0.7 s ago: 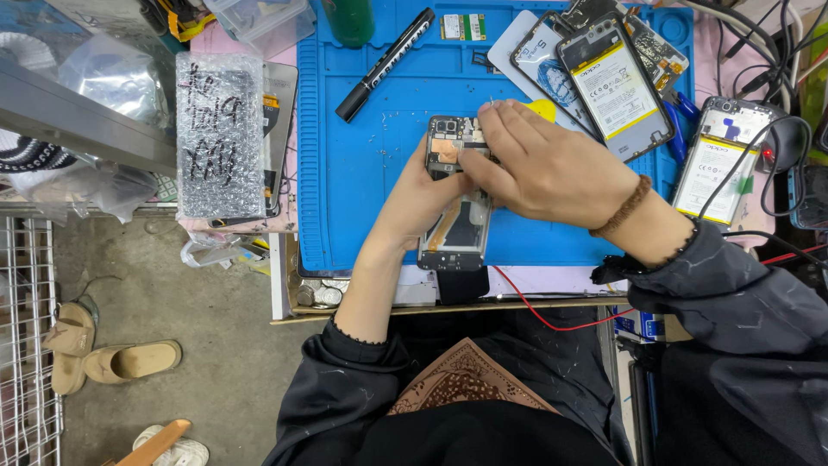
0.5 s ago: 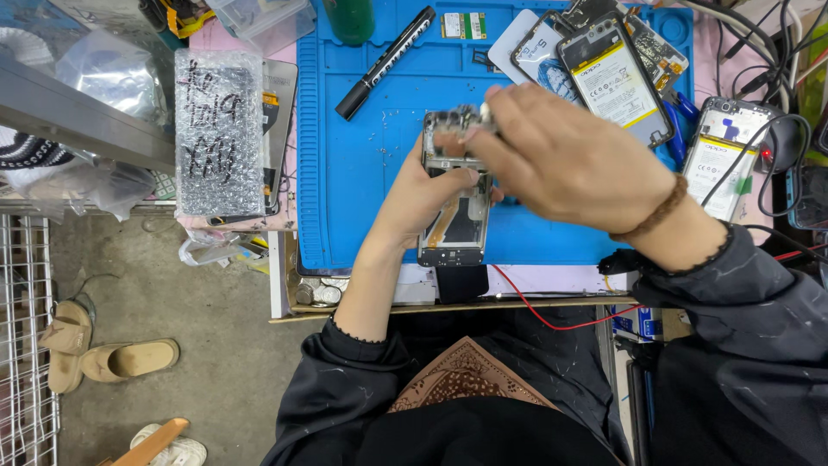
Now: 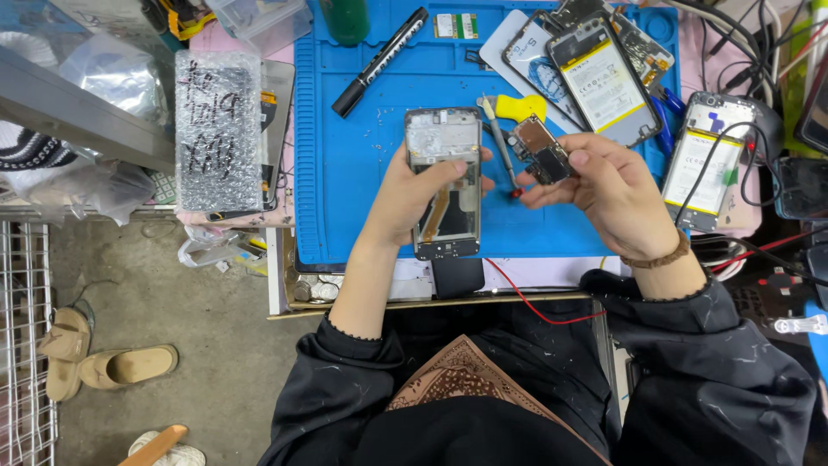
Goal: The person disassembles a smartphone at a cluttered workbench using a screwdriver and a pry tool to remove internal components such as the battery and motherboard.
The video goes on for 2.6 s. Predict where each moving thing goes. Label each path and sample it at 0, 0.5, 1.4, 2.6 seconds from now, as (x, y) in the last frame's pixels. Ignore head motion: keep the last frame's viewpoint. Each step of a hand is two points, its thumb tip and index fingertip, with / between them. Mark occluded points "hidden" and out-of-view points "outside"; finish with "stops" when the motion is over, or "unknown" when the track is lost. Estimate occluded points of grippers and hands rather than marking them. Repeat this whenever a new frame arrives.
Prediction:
opened smartphone frame: (444, 183) (442, 171) (486, 200) (476, 176)
small phone motherboard: (541, 150) (549, 183) hidden hidden
green plastic bottle: (344, 19) (344, 19) (344, 19) (338, 1)
left hand: (461, 164)/(469, 130) (441, 146)/(438, 122) (436, 238)/(388, 158) (366, 13)/outside
right hand: (577, 155)/(546, 147) (574, 176)/(575, 159) (503, 251)/(514, 182) (501, 219)/(487, 176)

